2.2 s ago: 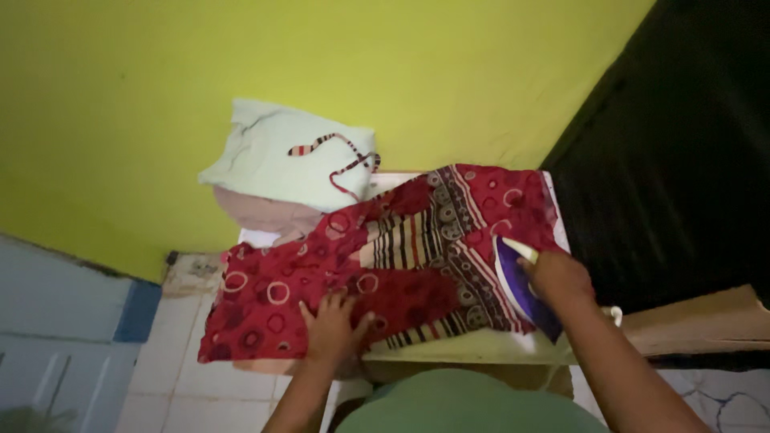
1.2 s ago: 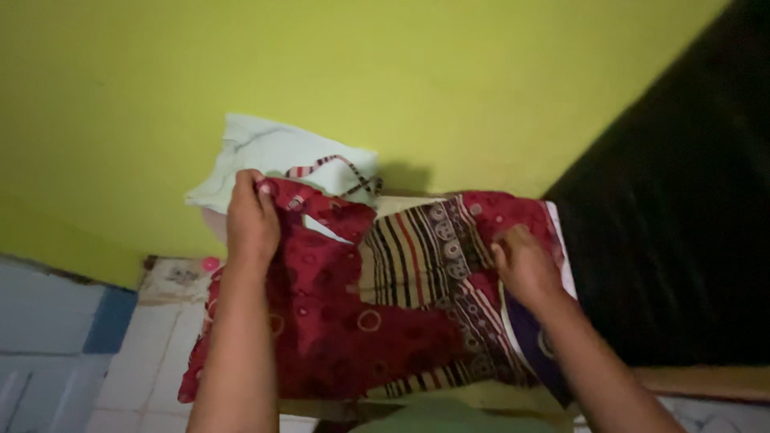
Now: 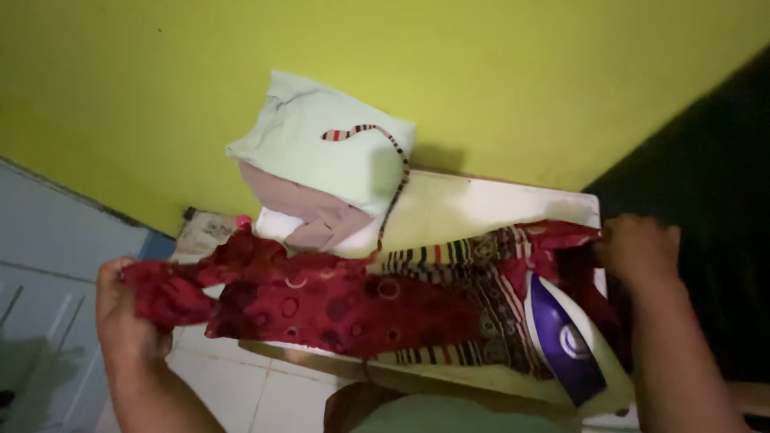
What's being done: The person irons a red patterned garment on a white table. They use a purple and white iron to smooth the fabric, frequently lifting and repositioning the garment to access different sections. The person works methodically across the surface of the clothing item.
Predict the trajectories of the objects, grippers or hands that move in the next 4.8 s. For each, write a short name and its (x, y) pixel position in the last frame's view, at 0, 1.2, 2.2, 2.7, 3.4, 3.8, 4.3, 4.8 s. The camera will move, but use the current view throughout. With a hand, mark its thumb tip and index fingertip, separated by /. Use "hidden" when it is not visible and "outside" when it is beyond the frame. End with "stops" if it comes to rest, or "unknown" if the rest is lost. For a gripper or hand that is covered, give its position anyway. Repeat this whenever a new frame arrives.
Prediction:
red patterned garment: (379, 301) (419, 323) (415, 307) (402, 314) stops
purple and white iron: (571, 343) (571, 343) outside (477, 330) (439, 318) (439, 318) (436, 320) (444, 318)
left hand: (141, 266)/(135, 261) (382, 311)/(367, 278) (398, 318)/(375, 269) (389, 314)/(384, 270) (387, 319)/(385, 277) (386, 317)/(386, 278) (395, 325)/(398, 286) (398, 327)/(396, 282)
right hand: (601, 245)/(608, 235) (605, 390)/(620, 338) outside (484, 320)/(477, 305) (580, 320)/(591, 302) (595, 366)/(604, 363) (438, 293)/(433, 295) (440, 295)/(441, 283)

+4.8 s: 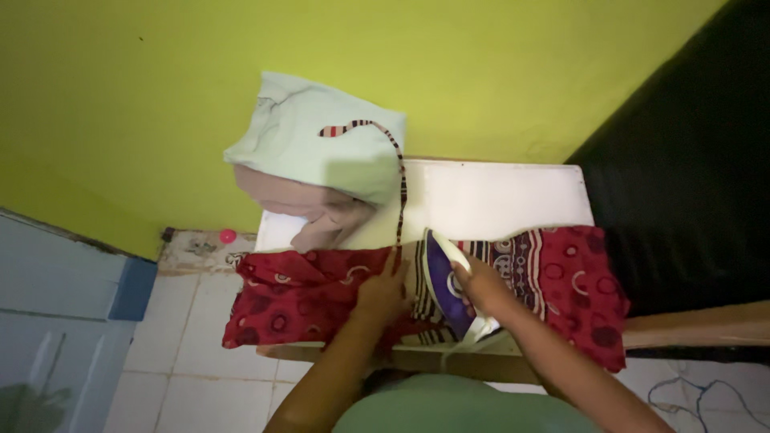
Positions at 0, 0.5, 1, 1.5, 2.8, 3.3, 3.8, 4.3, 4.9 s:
purple and white iron: (457, 286) (508, 278) (549, 276) (541, 300) (560, 309) (575, 314) (528, 291) (516, 294) (523, 287)
left hand: (413, 302)/(406, 260) (413, 304)/(405, 261) (414, 302)/(405, 259) (393, 292)/(388, 269) (375, 296)/(371, 266) (375, 296)/(371, 265) (411, 259)/(404, 233) (482, 295)/(483, 262) (484, 292)/(484, 255)
right hand: (452, 264)/(451, 254) (514, 251)/(507, 260) (562, 249)/(559, 264) (547, 288)/(549, 293) (569, 290)/(570, 306) (586, 292)/(585, 311) (542, 269)/(537, 281) (522, 268)/(529, 278) (532, 261)/(533, 269)

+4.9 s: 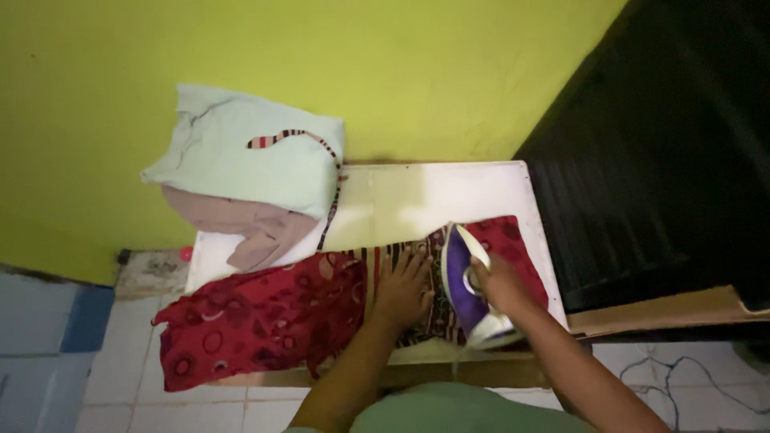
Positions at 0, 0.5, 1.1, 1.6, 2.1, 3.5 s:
purple and white iron: (472, 284) (485, 295) (493, 289) (524, 313) (493, 316) (522, 260)
right hand: (475, 258)/(480, 265) (485, 269)/(493, 275) (491, 264)/(502, 276) (524, 295)/(531, 303) (491, 302)/(497, 297) (528, 233)/(531, 246)

